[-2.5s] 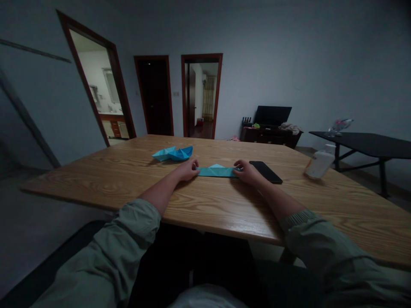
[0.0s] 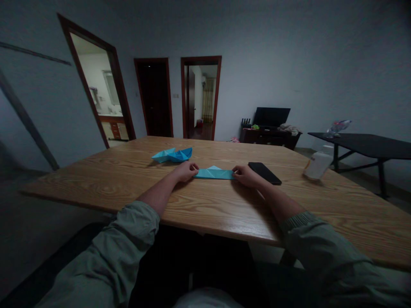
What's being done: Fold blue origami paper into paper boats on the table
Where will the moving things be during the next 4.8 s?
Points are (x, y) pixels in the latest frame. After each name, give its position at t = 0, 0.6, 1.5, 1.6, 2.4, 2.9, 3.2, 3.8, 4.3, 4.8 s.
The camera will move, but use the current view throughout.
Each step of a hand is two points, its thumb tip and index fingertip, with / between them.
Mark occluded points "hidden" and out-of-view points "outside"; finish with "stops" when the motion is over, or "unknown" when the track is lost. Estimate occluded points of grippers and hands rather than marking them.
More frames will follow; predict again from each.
light blue origami paper: (214, 173) (215, 173) (214, 172) (214, 173) (215, 172) (214, 172) (214, 172) (217, 163) (214, 164) (213, 179)
left hand: (198, 173)/(198, 171) (200, 174)/(202, 174) (213, 181)/(206, 170) (213, 181)/(206, 170) (208, 176)/(206, 175) (209, 179)/(208, 169) (203, 175)/(207, 171) (210, 155)/(205, 141) (204, 159)/(209, 154) (202, 182)/(211, 178)

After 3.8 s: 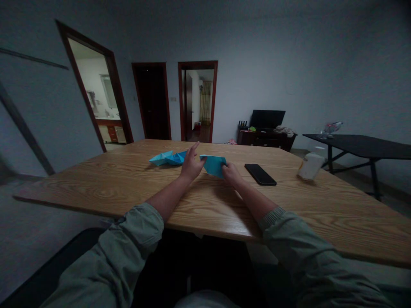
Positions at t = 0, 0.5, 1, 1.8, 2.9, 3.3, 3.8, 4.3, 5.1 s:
light blue origami paper: (214, 165) (211, 166) (210, 181) (212, 181) (213, 176) (217, 167) (215, 166) (212, 171) (210, 171)
left hand: (206, 158)/(202, 144) (201, 161)/(206, 156) (199, 184)/(208, 180) (203, 176)/(207, 170) (210, 173)/(208, 158) (209, 168)/(206, 163) (207, 171)/(209, 165) (209, 171)/(210, 165) (207, 162)/(207, 166)
right hand: (222, 166)/(217, 169) (218, 165)/(215, 161) (219, 184)/(214, 174) (218, 177)/(216, 173) (215, 171)/(213, 169) (221, 164)/(220, 162) (221, 163)/(218, 162) (218, 170)/(212, 169) (214, 165)/(214, 168)

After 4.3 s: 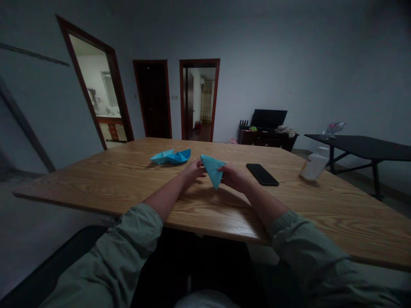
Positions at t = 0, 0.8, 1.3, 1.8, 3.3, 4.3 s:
left hand: (211, 170)/(211, 164) (209, 161)/(209, 165) (207, 158)/(208, 166) (216, 160)/(213, 164) (209, 163)/(212, 157) (213, 172)/(214, 169)
right hand: (219, 170)/(214, 168) (216, 164)/(215, 167) (217, 162)/(217, 166) (219, 161)/(221, 155) (224, 166)/(216, 157) (217, 170)/(215, 168)

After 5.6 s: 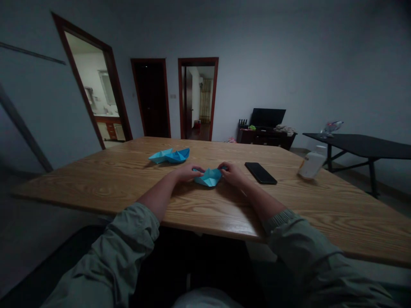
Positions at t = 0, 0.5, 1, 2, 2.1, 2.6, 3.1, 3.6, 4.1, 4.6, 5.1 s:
light blue origami paper: (209, 177) (210, 177) (210, 178) (214, 174) (214, 173) (209, 168) (211, 169) (210, 167) stops
left hand: (203, 176)/(205, 173) (206, 176)/(206, 177) (207, 177)/(208, 174) (210, 171)/(210, 166) (212, 172)/(212, 168) (210, 167)/(207, 163) (211, 170)/(206, 164) (210, 166)/(209, 163) (211, 161)/(212, 163) (209, 166)/(210, 162) (208, 165)/(212, 162)
right hand: (222, 171)/(218, 170) (216, 171)/(216, 171) (214, 174)/(215, 174) (218, 160)/(213, 158) (217, 159)/(212, 156) (214, 165)/(210, 163) (213, 168)/(213, 167) (212, 167)/(212, 165) (210, 165)/(208, 164) stops

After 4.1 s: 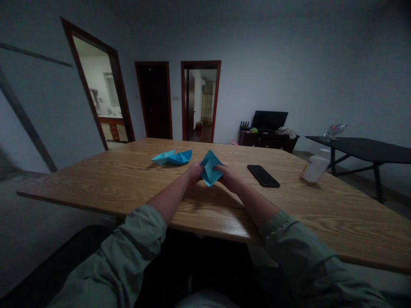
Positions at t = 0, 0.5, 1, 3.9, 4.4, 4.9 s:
left hand: (215, 165)/(215, 166) (212, 169)/(213, 165) (211, 168)/(215, 165) (206, 164)/(207, 161) (208, 166)/(210, 161) (209, 167)/(211, 162)

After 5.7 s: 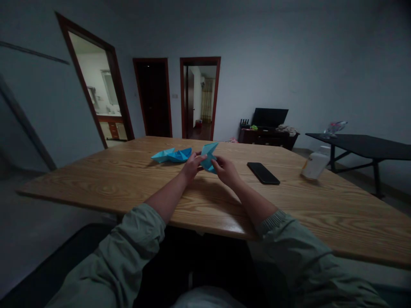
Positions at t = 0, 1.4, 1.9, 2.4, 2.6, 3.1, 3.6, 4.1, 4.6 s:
light blue origami paper: (209, 157) (206, 151) (220, 150) (214, 151) (213, 153) stops
left hand: (206, 155)/(205, 154) (202, 151)/(208, 150) (216, 164)/(217, 159) (213, 160)/(209, 152) (211, 160)/(209, 155) (209, 161)/(208, 157) (211, 161)/(207, 158) (211, 164)/(210, 160) (214, 166)/(213, 161)
right hand: (212, 161)/(209, 160) (219, 158)/(220, 152) (220, 160)/(225, 151) (218, 160)/(217, 153) (216, 161)/(218, 155) (214, 162)/(214, 158) (216, 160)/(219, 158) (214, 161)/(216, 160) (212, 162)/(213, 161)

